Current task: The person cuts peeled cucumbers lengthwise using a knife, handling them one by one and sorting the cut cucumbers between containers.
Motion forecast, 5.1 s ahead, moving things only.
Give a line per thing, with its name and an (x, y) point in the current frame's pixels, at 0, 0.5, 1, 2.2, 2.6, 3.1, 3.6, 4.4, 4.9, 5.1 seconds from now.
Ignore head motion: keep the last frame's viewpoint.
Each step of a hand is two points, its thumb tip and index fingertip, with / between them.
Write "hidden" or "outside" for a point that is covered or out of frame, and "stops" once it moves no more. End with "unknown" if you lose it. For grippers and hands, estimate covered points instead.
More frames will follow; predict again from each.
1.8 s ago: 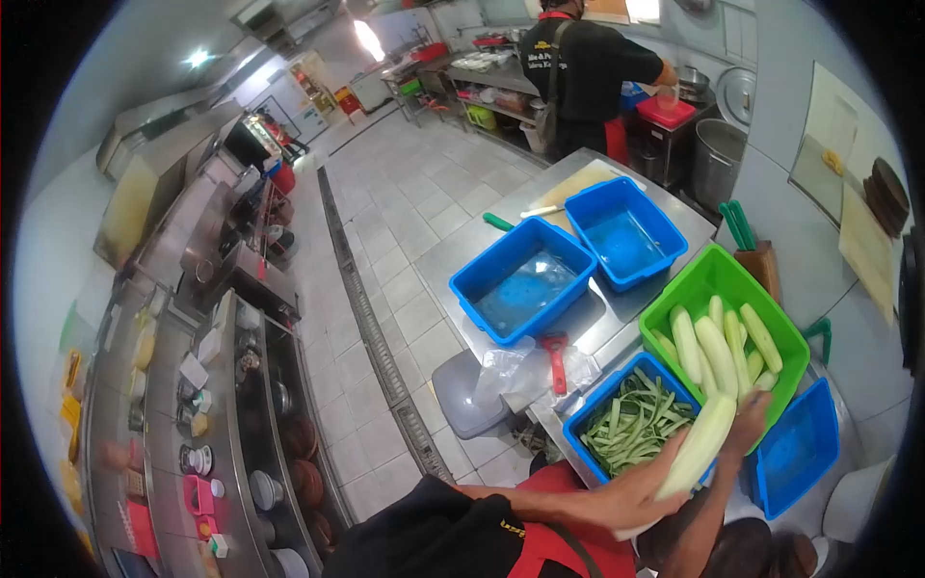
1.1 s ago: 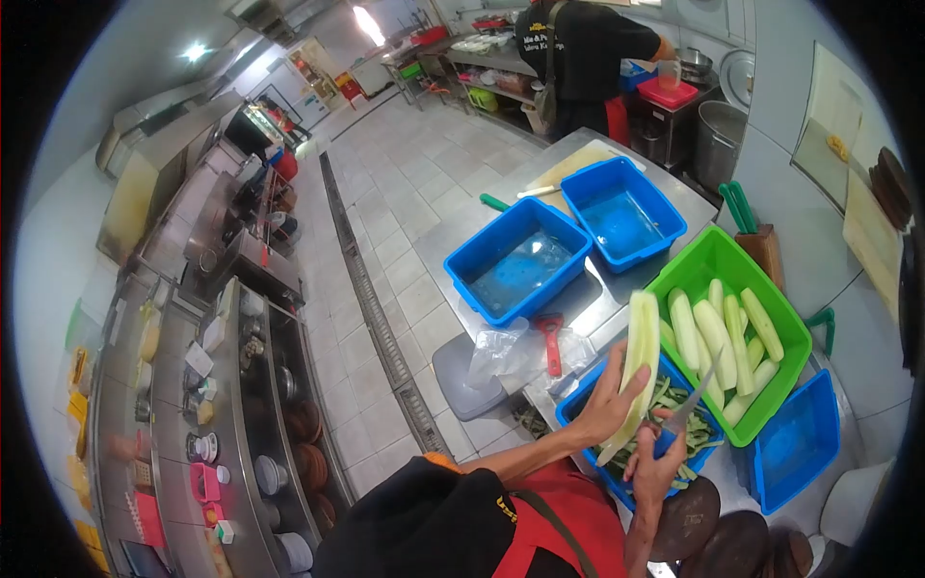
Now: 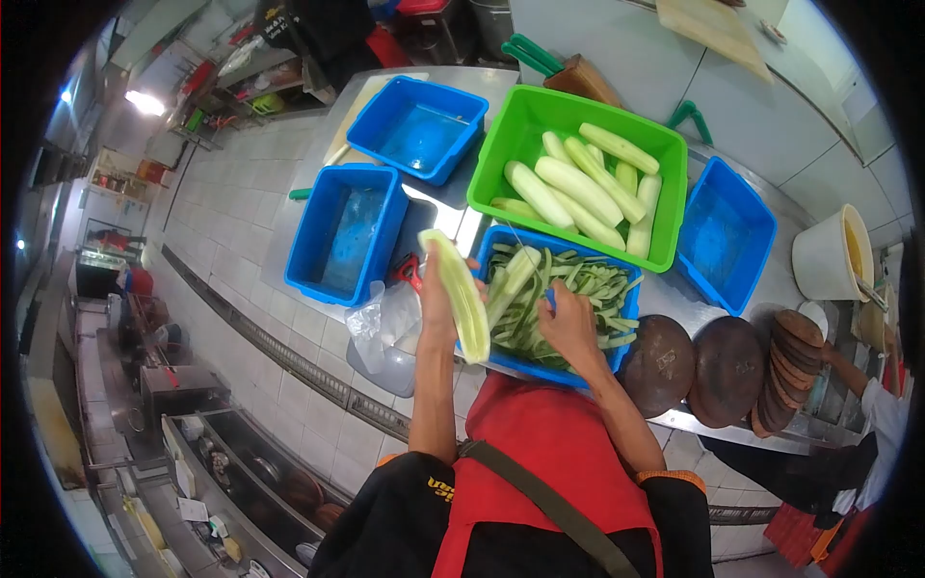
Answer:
blue-handled knife: (543, 286) (554, 265) (551, 263) (519, 267) (475, 296) (486, 303) (485, 263) (483, 207) (637, 184) (652, 189)
peeled cucumber half: (460, 293) (529, 264) (503, 256) (398, 229) (382, 223) (405, 255) (462, 274) (510, 258) (534, 216) (558, 160)
peeled cucumber half: (512, 285) (531, 253) (490, 242) (518, 146) stops
left hand: (430, 243)/(455, 244) (529, 281)/(510, 244) (524, 278)/(491, 240) (325, 198)/(376, 174) (298, 189)/(334, 151) (311, 225)/(362, 192) (355, 214)/(388, 170) (560, 294)/(511, 241) (554, 245)/(529, 214) (552, 146)/(536, 128)
right hand: (536, 303)/(553, 304) (536, 301)/(542, 300) (519, 308)/(530, 280) (512, 301)/(509, 291) (492, 333)/(484, 297) (496, 328)/(493, 298) (501, 315)/(500, 269) (531, 259)/(529, 208) (630, 207)/(632, 204) (642, 209)/(632, 213)

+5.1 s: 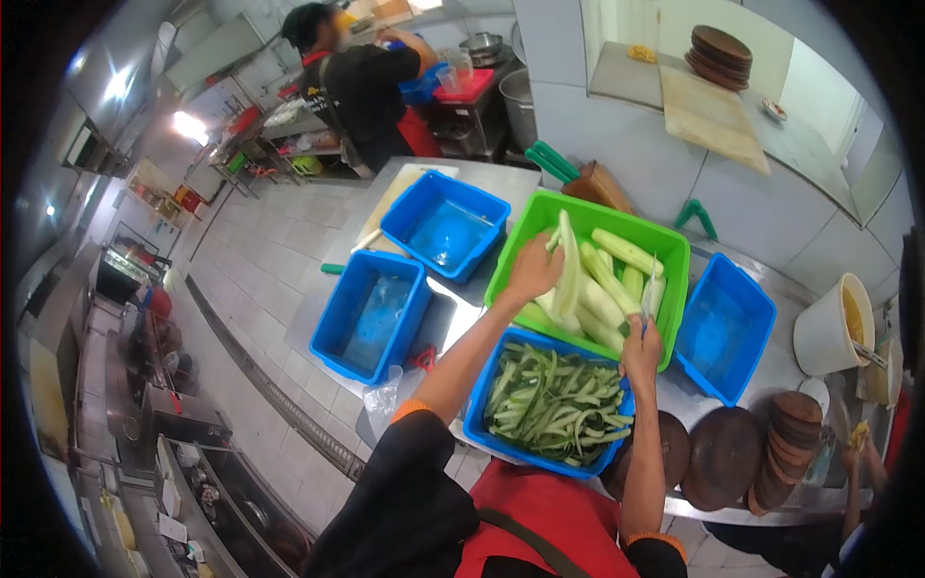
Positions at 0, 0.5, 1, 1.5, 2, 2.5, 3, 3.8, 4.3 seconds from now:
blue-handled knife: (649, 296) (647, 304) (577, 308) (530, 338) (482, 399) (480, 421) (476, 386) (493, 308) hidden
peeled cucumber half: (567, 269) (535, 253) stops
peeled cucumber half: (531, 259) (526, 270) (533, 321) (508, 363) (425, 322) (443, 350) (480, 369) (535, 380) (561, 383)
left hand: (562, 257)/(549, 238) (525, 277)/(531, 267) (551, 377)/(544, 352) (463, 327)/(521, 337) (359, 281)/(411, 254) (374, 304)/(436, 272) (388, 274)/(445, 246) (555, 381)/(514, 339) (576, 384)/(568, 371)
right hand: (638, 316)/(631, 319) (635, 319)/(631, 323) (559, 325)/(558, 313) (499, 379)/(518, 325) (498, 436)/(496, 409) (495, 443)/(495, 413) (488, 440)/(496, 418) (541, 368)/(544, 319) (586, 347)/(588, 313)

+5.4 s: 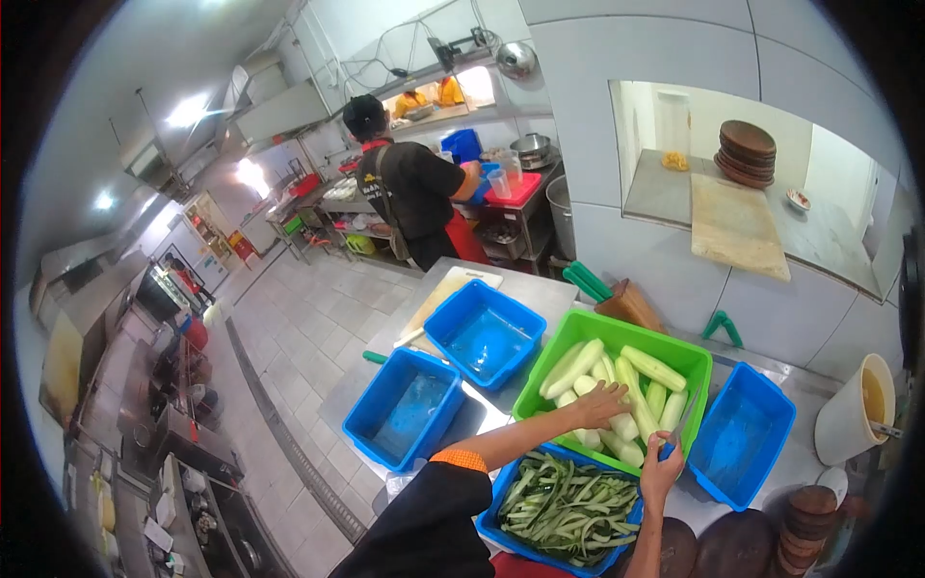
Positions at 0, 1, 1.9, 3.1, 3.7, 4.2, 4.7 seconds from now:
blue-handled knife: (676, 431) (476, 483) (481, 511) hidden (527, 424) (670, 401) (573, 485)
thick peeled cucumber: (607, 407) (415, 420) (439, 451) (528, 520) (555, 484) (587, 490) (556, 412)
left hand: (605, 431)/(628, 407) (365, 404)/(403, 393) (384, 429)/(426, 410) (459, 453)/(501, 437) (575, 496)/(553, 450) (605, 495)/(589, 471) (526, 383)/(572, 393)
right hand: (655, 436)/(660, 436) (486, 517)/(483, 497) (487, 539)/(494, 526) (508, 541)/(515, 516) (576, 478)/(578, 448) (667, 434)/(672, 423) (570, 506)/(577, 488)

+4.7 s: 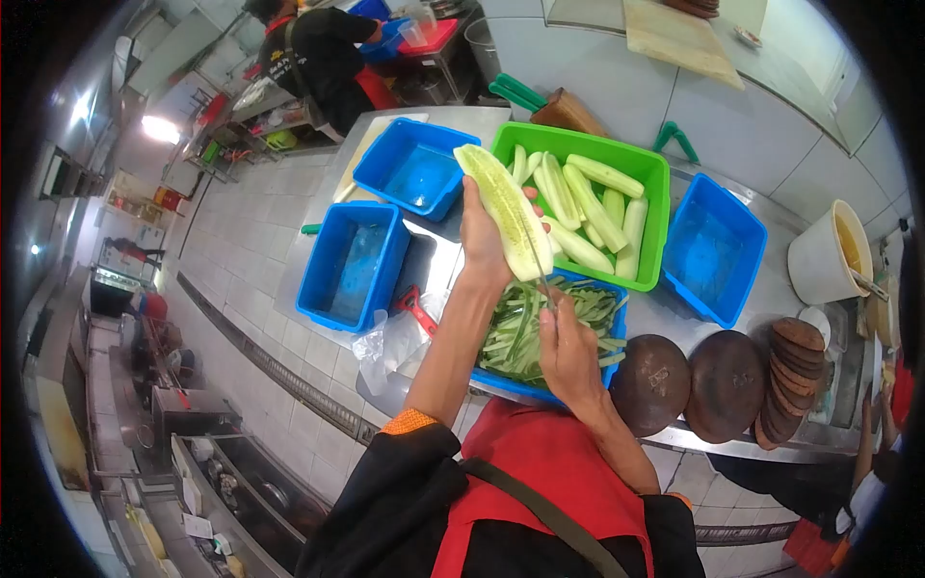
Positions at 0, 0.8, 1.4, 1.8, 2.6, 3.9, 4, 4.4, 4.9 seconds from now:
blue-handled knife: (543, 286) hidden hidden hidden (635, 208) (624, 221) (596, 242) (518, 269) (478, 301)
thick peeled cucumber: (506, 212) (503, 256) (509, 304) (516, 275) (519, 233) (524, 185) (510, 200) (425, 216) (387, 233)
left hand: (463, 178)/(518, 182) (420, 165)/(470, 142) (446, 213)/(493, 194) (552, 268)/(506, 233) (542, 259)/(518, 238) (547, 165)/(544, 173) (522, 172)/(527, 178) (397, 206)/(433, 179) (339, 219)/(390, 185)
right hand: (546, 312)/(549, 290) (520, 320)/(528, 282) (516, 309)/(526, 263) (550, 274)/(550, 251) (621, 226)/(620, 228) (623, 231)/(610, 228) (599, 243)/(583, 239) (524, 304)/(514, 285) (496, 335)/(490, 307)

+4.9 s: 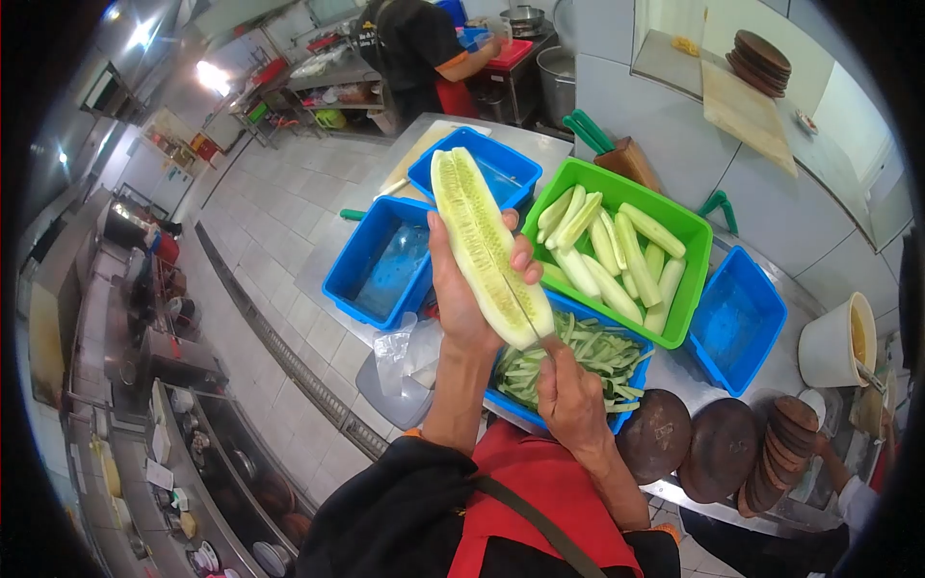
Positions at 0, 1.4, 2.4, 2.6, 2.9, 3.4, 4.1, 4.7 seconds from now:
blue-handled knife: (535, 329) (589, 245) (694, 287) (696, 289) (698, 290) (610, 294) (586, 339) hidden
thick peeled cucumber: (488, 247) (597, 337) (586, 201) (603, 228) stops
long peeled cucumber: (637, 259) (637, 259) (637, 259) (640, 260) (634, 260) (575, 220) (571, 265) (580, 328)
left hand: (426, 218)/(488, 199) (624, 331)/(585, 272) (625, 240)/(607, 204) (659, 261)/(622, 243) (646, 255)/(615, 241) (557, 175)/(585, 190) (537, 188)/(573, 183) (533, 222)/(568, 215)
right hand: (545, 366)/(545, 338) (603, 313)/(616, 275) (682, 294)/(677, 295) (681, 297)/(677, 297) (686, 298)/(677, 297) (607, 327)/(612, 303) (573, 366)/(581, 343) (561, 353)/(567, 322)

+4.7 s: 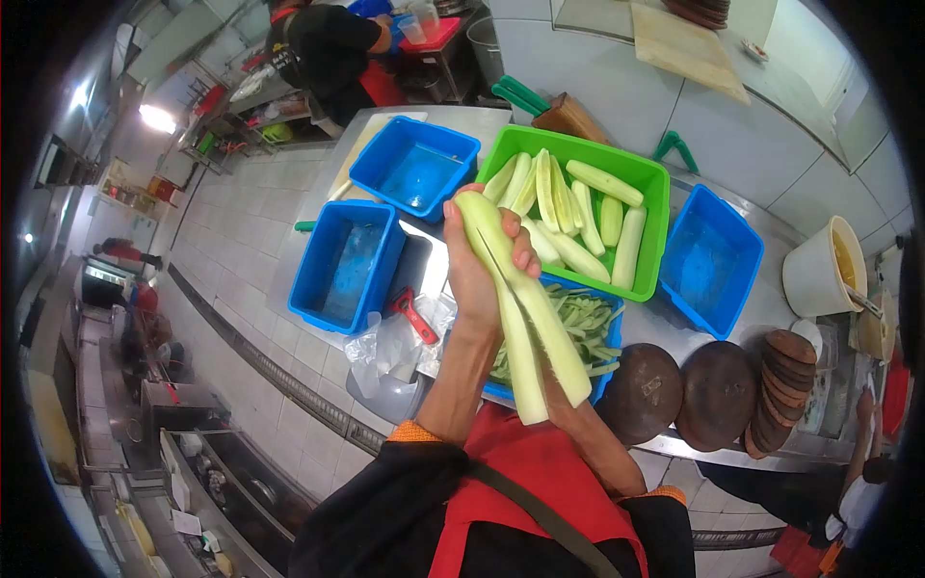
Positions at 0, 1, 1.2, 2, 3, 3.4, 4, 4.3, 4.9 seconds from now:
blue-handled knife: hidden hidden hidden (586, 233) (493, 312) (475, 311) hidden hidden hidden
long peeled cucumber: (520, 303) (552, 282) (562, 286) (513, 227) (394, 222) (394, 247) (447, 267) (473, 299) (495, 300)
left hand: (449, 203)/(486, 188) (567, 283)/(550, 263) (567, 278)/(542, 257) (514, 199)/(506, 211) (339, 204)/(381, 165) (332, 224)/(370, 178) (342, 193)/(369, 156) (385, 212)/(420, 180) (410, 231)/(449, 199)
right hand: (513, 330)/(516, 297) (569, 268)/(571, 229) (576, 256)/(577, 221) (590, 254)/(592, 244) (493, 337)/(490, 307) (485, 343)/(484, 319) (483, 339)/(483, 314) (478, 329)/(480, 305) (487, 284)/(488, 256)

